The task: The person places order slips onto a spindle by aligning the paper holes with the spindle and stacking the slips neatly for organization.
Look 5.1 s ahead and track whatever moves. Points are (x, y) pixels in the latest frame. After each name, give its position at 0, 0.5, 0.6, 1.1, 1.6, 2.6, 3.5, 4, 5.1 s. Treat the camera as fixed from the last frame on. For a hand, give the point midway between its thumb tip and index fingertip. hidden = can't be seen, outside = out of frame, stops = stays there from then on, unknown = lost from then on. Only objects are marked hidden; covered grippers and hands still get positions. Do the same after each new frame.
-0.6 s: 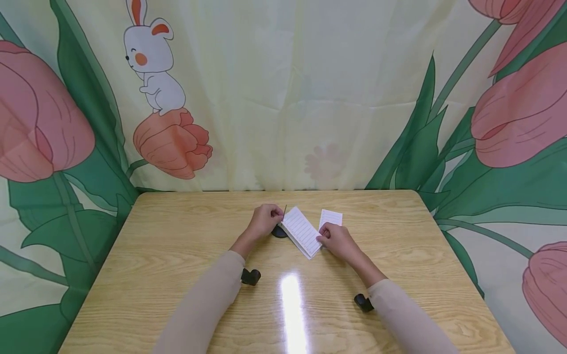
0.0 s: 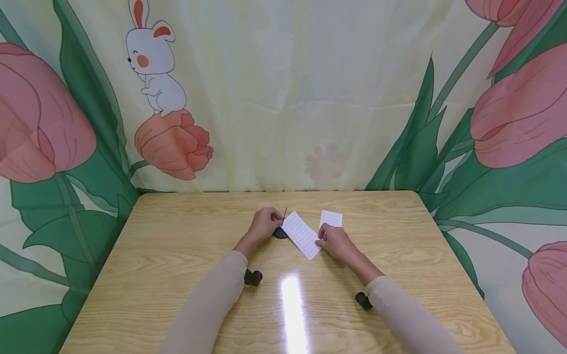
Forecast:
white lined order slip: (330, 222) (330, 222) (330, 222) (331, 232) (334, 232) (342, 234) (345, 236) (353, 234) (352, 215)
right hand: (321, 241) (322, 242) (324, 241) (341, 234) (346, 235) (359, 239) (361, 238) (371, 235) (370, 214)

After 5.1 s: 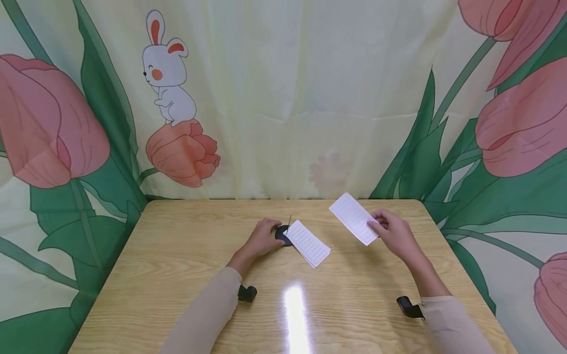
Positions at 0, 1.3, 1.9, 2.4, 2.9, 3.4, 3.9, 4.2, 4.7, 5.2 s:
white lined order slip: (355, 218) (324, 211) (317, 213) (316, 216) (314, 218) (315, 221) (315, 221) (315, 222) (315, 224) (313, 229)
left hand: (286, 234) (294, 199) (297, 203) (296, 206) (295, 209) (296, 211) (295, 212) (295, 212) stops
right hand: (374, 221) (342, 213) (334, 216) (331, 217) (332, 219) (331, 220) (331, 221) (330, 222) (330, 224) (327, 230)

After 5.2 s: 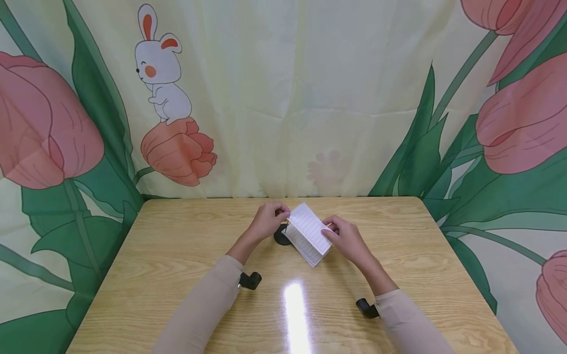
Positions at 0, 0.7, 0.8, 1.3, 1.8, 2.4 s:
white lined order slip: (311, 228) (307, 237) (307, 238) (305, 242) stops
left hand: (292, 216) (290, 224) (290, 225) (289, 229) stops
right hand: (325, 229) (323, 238) (322, 239) (320, 242) stops

